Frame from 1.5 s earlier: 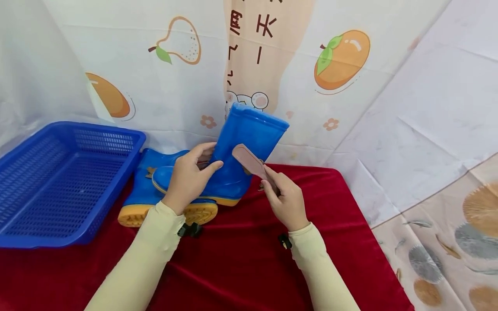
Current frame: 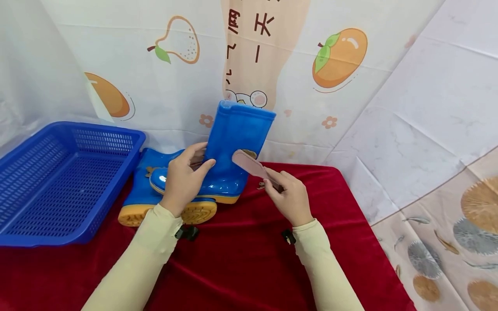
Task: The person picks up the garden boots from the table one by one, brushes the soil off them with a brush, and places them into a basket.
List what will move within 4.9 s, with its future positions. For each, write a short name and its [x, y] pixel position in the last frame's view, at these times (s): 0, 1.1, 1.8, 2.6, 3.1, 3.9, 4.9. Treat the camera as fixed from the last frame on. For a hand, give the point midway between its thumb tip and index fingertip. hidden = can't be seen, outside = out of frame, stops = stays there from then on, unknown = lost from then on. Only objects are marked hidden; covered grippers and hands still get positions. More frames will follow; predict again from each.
pink cleaning brush: [254, 168] [257, 165] [255, 167] [259, 167] [256, 169] [258, 169] [268, 163]
right hand: [262, 176] [265, 176] [264, 182] [268, 181] [265, 185] [268, 185] [275, 185]

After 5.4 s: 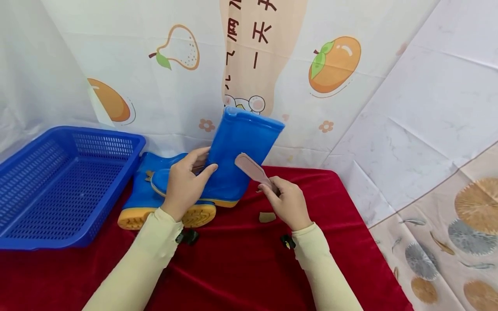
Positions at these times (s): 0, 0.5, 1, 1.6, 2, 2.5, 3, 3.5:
pink cleaning brush: [254, 171] [270, 163] [270, 164] [274, 165] [275, 166] [276, 165] [276, 165] [277, 173]
left hand: [210, 157] [208, 155] [209, 156] [204, 152] [203, 151] [202, 152] [200, 151] [197, 149]
right hand: [261, 190] [275, 189] [276, 189] [279, 190] [283, 191] [284, 191] [283, 189] [279, 190]

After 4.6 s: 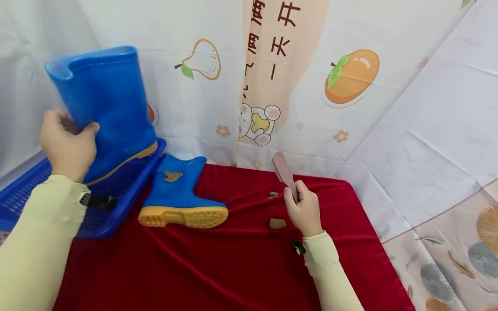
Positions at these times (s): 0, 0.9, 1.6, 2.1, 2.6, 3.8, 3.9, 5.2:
blue rubber boot with yellow sole: [111, 117] [80, 146] [81, 154] stops
blue rubber boot with yellow sole: [176, 194] [176, 194] [176, 194] [176, 194] [183, 192] [186, 192] [187, 190] [193, 199]
pink cleaning brush: [285, 174] [284, 175] [276, 181] [275, 177] [275, 177] [269, 182] stops
left hand: [77, 118] [44, 123] [201, 165] [191, 167] [170, 177] [157, 182] [158, 179] [177, 180]
right hand: [290, 195] [288, 194] [283, 197] [281, 194] [281, 196] [275, 198] stops

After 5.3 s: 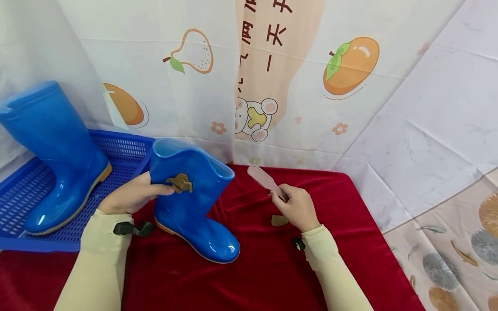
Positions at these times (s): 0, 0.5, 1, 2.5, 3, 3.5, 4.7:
blue rubber boot with yellow sole: [191, 201] [196, 187] [210, 184] [213, 187] [215, 186] [214, 187] [212, 184]
pink cleaning brush: [266, 181] [269, 181] [271, 178] [230, 174] [237, 169] [224, 176] [220, 185]
left hand: [175, 176] [183, 165] [192, 165] [198, 171] [194, 167] [197, 166] [189, 163]
right hand: [274, 197] [275, 195] [277, 192] [240, 183] [245, 178] [234, 186] [229, 193]

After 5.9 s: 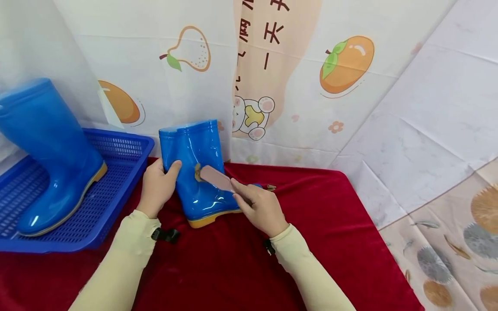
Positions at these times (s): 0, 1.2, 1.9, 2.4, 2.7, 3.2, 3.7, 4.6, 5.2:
pink cleaning brush: [222, 181] [215, 189] [223, 188] [232, 180] [241, 174] [242, 177] [224, 186] [260, 160] [266, 157]
left hand: [175, 159] [182, 162] [168, 161] [167, 161] [167, 161] [170, 162] [187, 163] [185, 163] [189, 165]
right hand: [229, 191] [224, 197] [231, 194] [241, 187] [246, 181] [252, 190] [237, 194] [264, 187] [270, 169]

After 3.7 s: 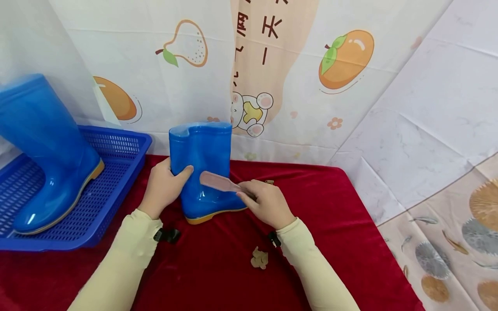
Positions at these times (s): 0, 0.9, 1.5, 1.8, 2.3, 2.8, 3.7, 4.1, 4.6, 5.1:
blue rubber boot with yellow sole: [205, 176] [204, 176] [207, 178] [207, 178] [209, 179] [204, 200] [205, 194] [213, 194] [218, 190] [218, 189]
pink cleaning brush: [223, 183] [258, 157] [265, 154] [266, 155] [264, 156] [265, 156] [260, 159] [259, 158] [248, 175] [247, 175]
left hand: [184, 160] [183, 161] [187, 162] [186, 162] [191, 163] [193, 162] [183, 177] [191, 165] [206, 192] [219, 184]
right hand: [235, 192] [262, 184] [268, 166] [270, 163] [269, 167] [269, 166] [265, 170] [263, 170] [249, 178] [249, 179]

